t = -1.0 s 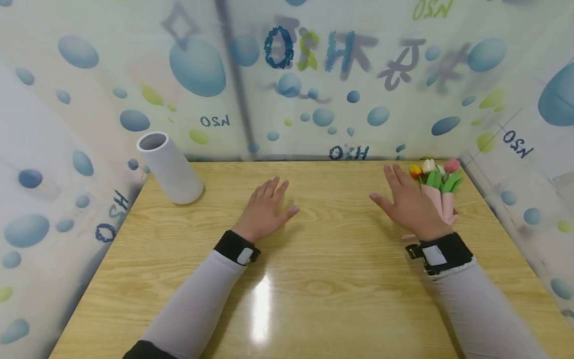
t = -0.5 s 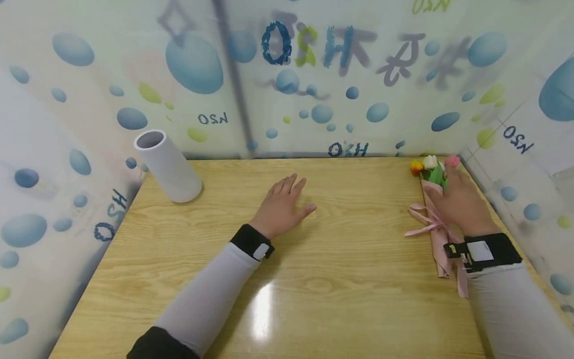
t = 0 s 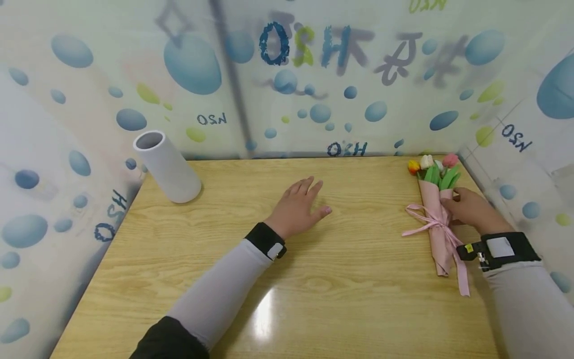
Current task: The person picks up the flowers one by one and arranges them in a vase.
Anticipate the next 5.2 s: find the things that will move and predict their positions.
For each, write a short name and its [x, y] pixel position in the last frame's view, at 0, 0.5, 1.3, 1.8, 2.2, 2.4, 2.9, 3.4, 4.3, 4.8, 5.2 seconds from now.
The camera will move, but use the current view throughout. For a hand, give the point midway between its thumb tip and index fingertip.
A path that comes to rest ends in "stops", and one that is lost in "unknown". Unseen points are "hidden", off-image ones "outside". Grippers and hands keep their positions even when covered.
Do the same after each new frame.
tulip bouquet in pink wrapping: [437, 207] [432, 206] [425, 207] [420, 208] [419, 207] [417, 208] [399, 207] [379, 209] [346, 211] [330, 213] [319, 212]
pink ribbon: [438, 223] [430, 221] [423, 223] [418, 226] [417, 226] [414, 225] [397, 225] [377, 227] [345, 232] [329, 234] [319, 233]
left hand: [321, 195] [345, 191] [408, 191] [414, 197] [412, 198] [410, 197] [393, 197] [373, 202] [340, 203] [324, 204] [311, 202]
right hand: [444, 193] [435, 196] [428, 197] [423, 198] [423, 197] [421, 197] [404, 198] [383, 199] [349, 202] [332, 202] [320, 201]

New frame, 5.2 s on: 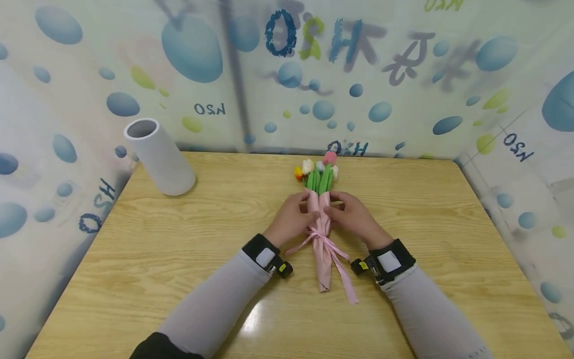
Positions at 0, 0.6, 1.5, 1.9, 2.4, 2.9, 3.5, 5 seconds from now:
left hand: [311, 202] [303, 200] [295, 199] [302, 221] [303, 235] [305, 237] [303, 235] [302, 234]
right hand: [320, 201] [313, 200] [326, 201] [323, 234] [324, 258] [316, 245] [317, 244] [342, 237]

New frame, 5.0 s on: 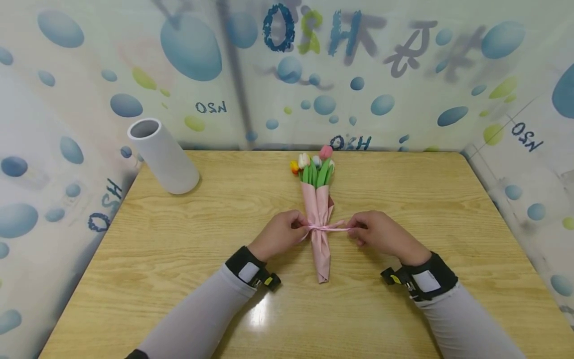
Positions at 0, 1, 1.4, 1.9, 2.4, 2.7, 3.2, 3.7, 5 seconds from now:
pink ribbon: [317, 228] [319, 229] [318, 229] [318, 229] [318, 228] [322, 228] [325, 227] [329, 227] [323, 228]
left hand: [304, 230] [302, 230] [306, 228] [306, 229] [303, 227] [300, 226] [292, 223] [285, 219] [306, 233]
right hand: [345, 233] [352, 236] [339, 244] [338, 236] [350, 236] [355, 232] [361, 231] [363, 229] [334, 239]

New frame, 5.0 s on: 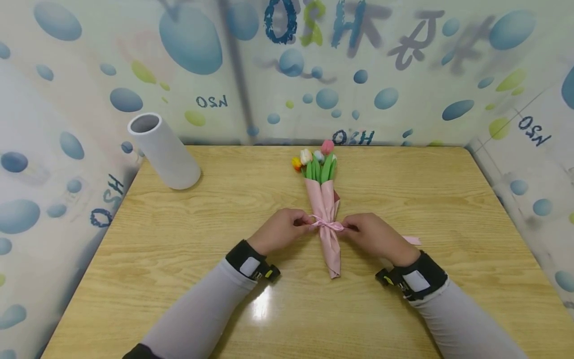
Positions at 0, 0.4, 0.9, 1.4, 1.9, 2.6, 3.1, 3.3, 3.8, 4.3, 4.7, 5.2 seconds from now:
left hand: [309, 229] [308, 230] [307, 229] [307, 229] [305, 229] [298, 224] [290, 219] [289, 218] [305, 223] [302, 225] [297, 222] [294, 221]
right hand: [337, 235] [341, 235] [345, 237] [352, 237] [360, 235] [365, 232] [369, 231] [367, 229] [334, 229] [336, 231] [341, 230] [348, 230]

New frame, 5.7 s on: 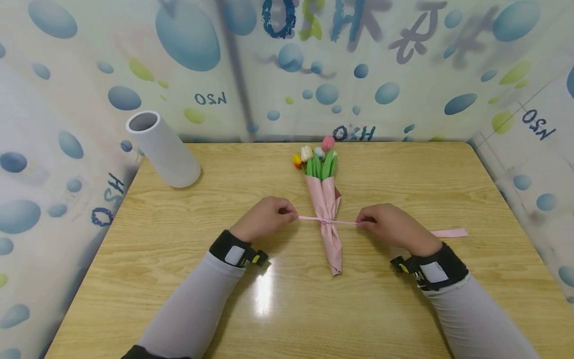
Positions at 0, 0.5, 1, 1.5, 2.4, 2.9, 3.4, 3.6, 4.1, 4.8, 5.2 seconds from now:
left hand: [291, 217] [288, 216] [286, 218] [277, 211] [271, 210] [277, 203] [312, 227] [314, 225] [314, 224] [305, 228] [304, 229]
right hand: [353, 227] [356, 227] [359, 227] [368, 226] [368, 231] [351, 220] [327, 221] [325, 222] [323, 223] [328, 223] [330, 221]

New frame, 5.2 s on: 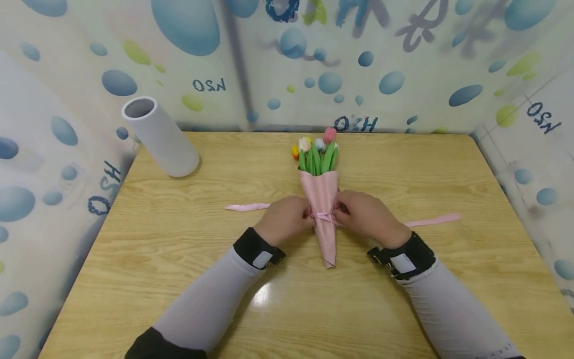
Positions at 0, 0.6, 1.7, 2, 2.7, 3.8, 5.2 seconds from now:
left hand: [304, 222] [309, 219] [311, 216] [318, 213] [294, 205] [213, 199] [273, 194]
right hand: [330, 214] [322, 216] [321, 222] [320, 214] [340, 209] [407, 203] [356, 181]

